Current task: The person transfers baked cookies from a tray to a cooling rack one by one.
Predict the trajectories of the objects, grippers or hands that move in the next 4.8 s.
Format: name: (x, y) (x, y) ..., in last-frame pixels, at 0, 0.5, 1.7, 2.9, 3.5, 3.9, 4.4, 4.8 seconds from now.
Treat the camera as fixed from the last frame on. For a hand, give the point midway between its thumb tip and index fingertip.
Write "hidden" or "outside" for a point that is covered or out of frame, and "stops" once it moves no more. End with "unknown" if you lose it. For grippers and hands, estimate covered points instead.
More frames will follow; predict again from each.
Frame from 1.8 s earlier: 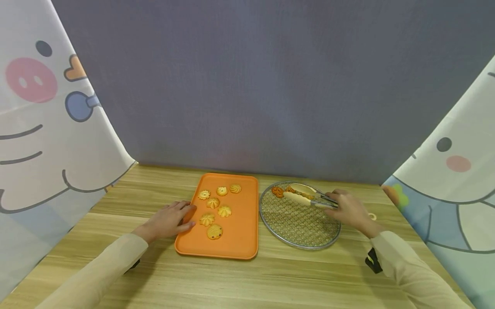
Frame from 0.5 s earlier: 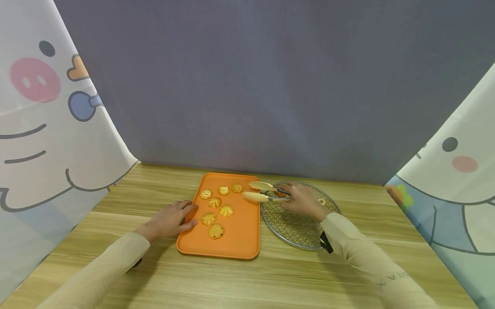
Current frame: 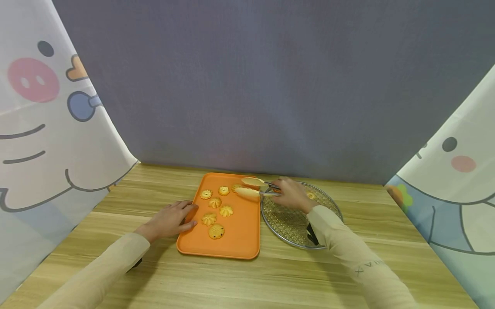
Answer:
metal tongs with cream tips: (263, 190) (259, 191) (258, 190) (284, 196) (299, 205) (303, 208) stops
round ridged golden cookie: (235, 188) (235, 188) (236, 187) (259, 192) (273, 199) (278, 202) stops
right hand: (272, 193) (266, 194) (265, 194) (292, 200) (309, 210) (314, 213) stops

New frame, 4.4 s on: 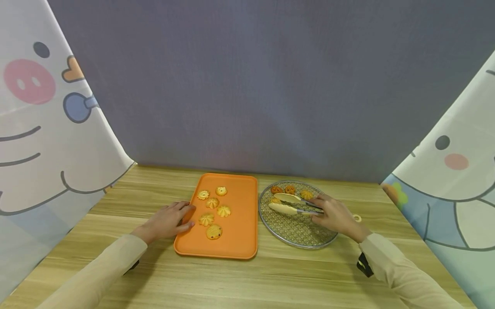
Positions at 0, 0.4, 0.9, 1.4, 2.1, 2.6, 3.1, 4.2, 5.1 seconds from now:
metal tongs with cream tips: (302, 207) (302, 207) (294, 203) (273, 204) (257, 209) (252, 210) (250, 209) (256, 207) (285, 205)
star-shaped piped yellow cookie: (224, 211) (224, 211) (224, 211) (224, 211) (224, 211) (224, 211) (223, 209) (229, 207) (257, 203)
right hand: (313, 212) (313, 211) (304, 208) (282, 208) (265, 212) (258, 214) (257, 214) (264, 212) (296, 210)

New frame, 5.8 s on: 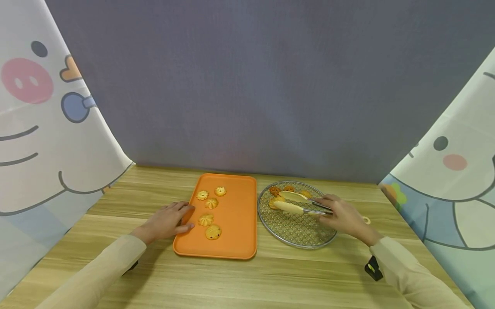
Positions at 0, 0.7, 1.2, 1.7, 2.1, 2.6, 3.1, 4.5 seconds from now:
metal tongs with cream tips: (308, 207) (315, 209) (315, 210) (315, 208) (307, 209) (294, 213) (274, 219) (244, 228)
right hand: (319, 211) (327, 214) (328, 215) (327, 214) (319, 214) (305, 218) (285, 225) (251, 232)

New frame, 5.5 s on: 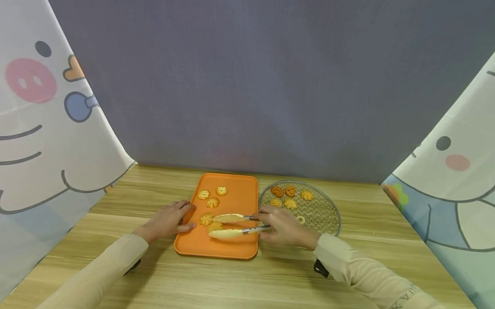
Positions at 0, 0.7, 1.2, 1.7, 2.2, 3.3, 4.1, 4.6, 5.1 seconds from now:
metal tongs with cream tips: (247, 225) (267, 218) (286, 213) (304, 211) (318, 210) (332, 213) (331, 211) (317, 212) (301, 213)
round chocolate chip cookie: (216, 227) (237, 218) (257, 209) (274, 204) (289, 202) (304, 204) stops
right hand: (254, 230) (276, 222) (296, 217) (315, 215) (330, 215) (347, 220) (345, 218) (329, 217) (313, 218)

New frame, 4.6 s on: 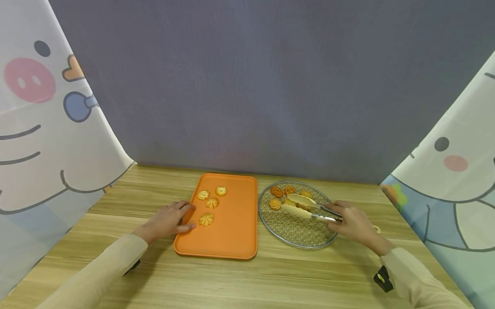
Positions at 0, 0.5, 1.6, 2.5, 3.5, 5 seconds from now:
metal tongs with cream tips: (316, 212) (301, 213) (262, 217) (242, 216) (235, 215) (251, 215)
star-shaped piped yellow cookie: (207, 220) (207, 220) (207, 220) (207, 220) (207, 220) (222, 217)
right hand: (329, 217) (312, 219) (271, 222) (248, 220) (241, 219) (258, 220)

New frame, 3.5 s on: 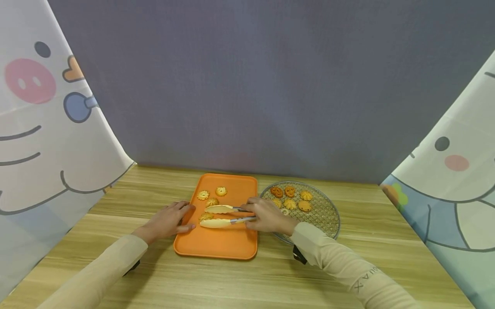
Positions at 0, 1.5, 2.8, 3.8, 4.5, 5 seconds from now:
metal tongs with cream tips: (235, 215) (250, 215) (296, 216) (306, 222) (307, 223) (301, 217)
star-shaped piped yellow cookie: (206, 218) (222, 217) (265, 212) (274, 216) stops
right hand: (241, 219) (258, 220) (308, 220) (317, 227) (318, 228) (313, 222)

